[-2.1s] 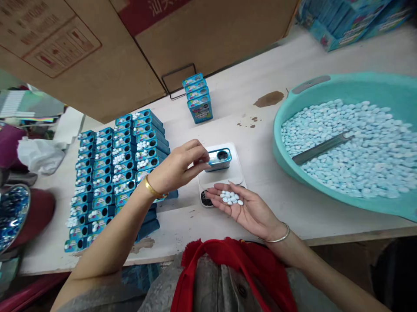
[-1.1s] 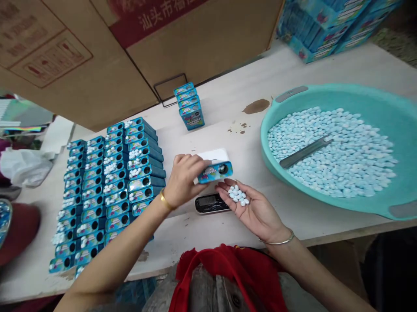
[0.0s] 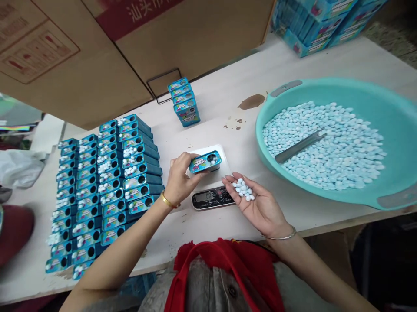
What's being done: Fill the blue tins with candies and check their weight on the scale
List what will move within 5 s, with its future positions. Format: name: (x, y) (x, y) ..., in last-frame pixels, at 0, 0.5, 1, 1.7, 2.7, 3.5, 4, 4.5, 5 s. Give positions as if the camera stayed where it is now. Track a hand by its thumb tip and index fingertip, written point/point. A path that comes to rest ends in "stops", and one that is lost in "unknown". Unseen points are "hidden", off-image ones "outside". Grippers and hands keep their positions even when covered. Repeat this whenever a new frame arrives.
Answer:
blue candy tin: (205, 163) (208, 163) (208, 163) (208, 163) (188, 117) stops
blue candy tin: (143, 205) (143, 205) (143, 205) (143, 205) (143, 205) (153, 208) (211, 164) (205, 164) (205, 164)
handful of pale blue candies: (243, 189) (248, 218) (247, 220) (235, 204) (241, 199) (233, 218) (247, 216) (248, 227) (246, 224)
left hand: (209, 171)/(202, 159) (244, 222)/(246, 215) (242, 224)/(245, 222) (210, 170)/(213, 170) (188, 121)/(186, 110) (153, 213)/(153, 214) (213, 166)/(209, 164) (242, 227)/(242, 223) (236, 224)/(237, 223)
right hand: (244, 179)/(237, 175) (239, 203)/(233, 196) (241, 208)/(239, 204) (233, 191)/(223, 188) (234, 188)/(229, 186) (228, 205)/(221, 202) (241, 202)/(233, 201) (235, 209)/(232, 206) (234, 210)/(230, 207)

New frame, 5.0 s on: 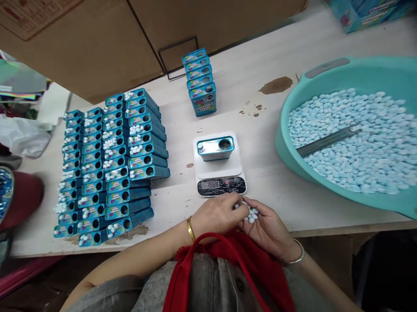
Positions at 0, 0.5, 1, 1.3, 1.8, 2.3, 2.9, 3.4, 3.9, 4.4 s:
blue candy tin: (216, 148) (216, 148) (216, 148) (214, 136) (205, 106) stops
blue candy tin: (149, 172) (149, 172) (149, 172) (149, 172) (149, 172) (156, 176) (225, 145) (216, 145) stops
handful of pale blue candies: (251, 214) (244, 196) (242, 192) (243, 191) (251, 191) (242, 206) (260, 203) (260, 219) (250, 198) (252, 194)
left hand: (240, 213)/(241, 212) (201, 151)/(202, 144) (228, 170)/(228, 165) (213, 139)/(217, 126) (195, 115)/(195, 96) (159, 180)/(156, 183) (238, 161)/(230, 149) (251, 213)/(253, 211) (242, 185)/(241, 183) (237, 156)/(244, 153)
right hand: (241, 199)/(236, 195) (241, 184)/(230, 181) (242, 177)/(233, 175) (237, 177)/(231, 175) (247, 181)/(242, 176) (237, 190)/(229, 187) (257, 189)/(249, 185) (250, 200)/(243, 194) (245, 182)/(241, 179) (249, 177)/(237, 173)

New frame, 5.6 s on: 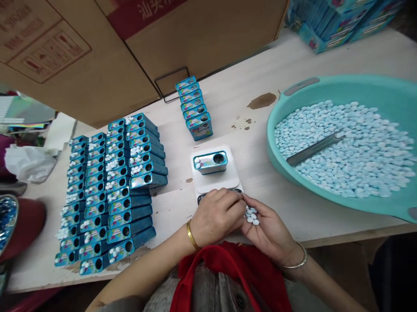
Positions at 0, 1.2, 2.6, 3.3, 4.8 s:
blue candy tin: (210, 162) (211, 157) (204, 135) stops
blue candy tin: (148, 180) (148, 180) (217, 163) (212, 172) (212, 172)
handful of pale blue candies: (251, 216) (248, 203) (270, 207) (259, 192) (266, 242)
left hand: (246, 212)/(241, 210) (214, 161)/(212, 145) (217, 167)/(212, 169) (188, 158)/(197, 155) (184, 210)/(187, 199)
right hand: (241, 196)/(238, 193) (242, 187)/(233, 185) (266, 191)/(259, 185) (256, 180)/(251, 173) (261, 225)/(252, 217)

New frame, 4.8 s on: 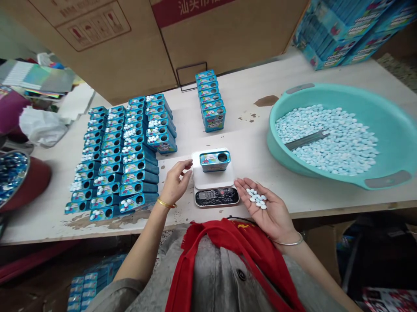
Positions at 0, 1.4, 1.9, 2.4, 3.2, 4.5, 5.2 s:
blue candy tin: (161, 141) (161, 141) (161, 141) (161, 141) (161, 141) (166, 140) (219, 157)
handful of pale blue candies: (257, 198) (245, 197) (269, 192) (268, 190) (269, 190) (256, 190) (264, 194)
left hand: (191, 171)/(195, 162) (226, 171)/(231, 169) (208, 155)/(210, 152) (192, 151)/(194, 149) (193, 154)/(194, 150) (176, 139)/(169, 131) (222, 156)/(217, 160)
right hand: (254, 186)/(248, 179) (242, 182)/(231, 177) (269, 177)/(257, 170) (268, 176)/(256, 169) (270, 175)/(259, 169) (250, 181)/(247, 174) (259, 180)/(257, 176)

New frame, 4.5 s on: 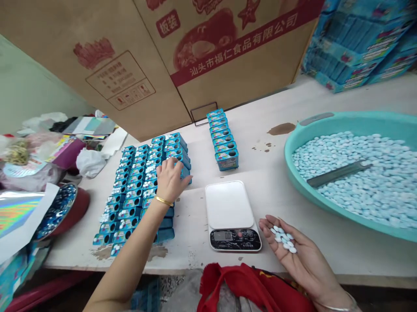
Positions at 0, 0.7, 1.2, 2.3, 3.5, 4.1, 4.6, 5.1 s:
blue candy tin: (184, 174) (236, 195) (229, 197) (229, 197) (229, 172) (233, 168) stops
blue candy tin: (181, 168) (181, 168) (181, 168) (181, 168) (181, 168) (183, 169) (190, 180) (206, 199)
white digital scale: (231, 217) (231, 217) (231, 217) (231, 217) (231, 217) (232, 215) (213, 215) (210, 221)
handful of pale blue candies: (283, 238) (295, 247) (290, 267) (268, 253) (276, 230) (266, 217) (245, 215) (263, 240)
left hand: (192, 175)/(186, 168) (238, 195)/(234, 199) (281, 268)/(283, 261) (214, 201)/(215, 198) (230, 177)/(227, 166) (188, 168)/(186, 163) (189, 182)/(186, 184) (226, 221)/(223, 211)
right hand: (275, 225)/(270, 216) (286, 227)/(282, 221) (274, 237)/(258, 230) (260, 234)/(249, 228) (268, 213)/(263, 209) (257, 204)/(251, 201) (236, 204)/(232, 203) (254, 222)/(248, 216)

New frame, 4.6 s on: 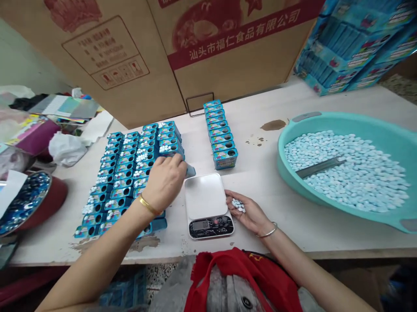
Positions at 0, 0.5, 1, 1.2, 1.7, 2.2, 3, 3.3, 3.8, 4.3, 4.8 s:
blue candy tin: (186, 171) (201, 190) (201, 190) (201, 190) (201, 190) (199, 192) (197, 199) (197, 199) (197, 199) (208, 192) (208, 199)
handful of pale blue candies: (238, 205) (255, 227) (256, 271) (252, 286) (227, 245) (208, 218) (247, 238) (252, 241) (235, 234) (227, 213) (234, 217)
left hand: (185, 172)/(182, 175) (223, 210)/(220, 200) (252, 274)/(252, 267) (249, 281)/(250, 274) (189, 219)/(175, 204) (194, 199)/(195, 194) (170, 211)/(170, 209) (177, 207)/(176, 202) (193, 204)/(184, 182) (207, 205)/(216, 199) (207, 213)/(220, 213)
right hand: (230, 194)/(226, 194) (247, 211)/(242, 206) (245, 247)/(236, 240) (238, 254)/(228, 247) (222, 228)/(215, 227) (203, 204)/(197, 206) (242, 224)/(236, 218) (248, 227)/(240, 221) (229, 220)/(220, 214) (227, 197)/(225, 192) (228, 199)/(225, 193)

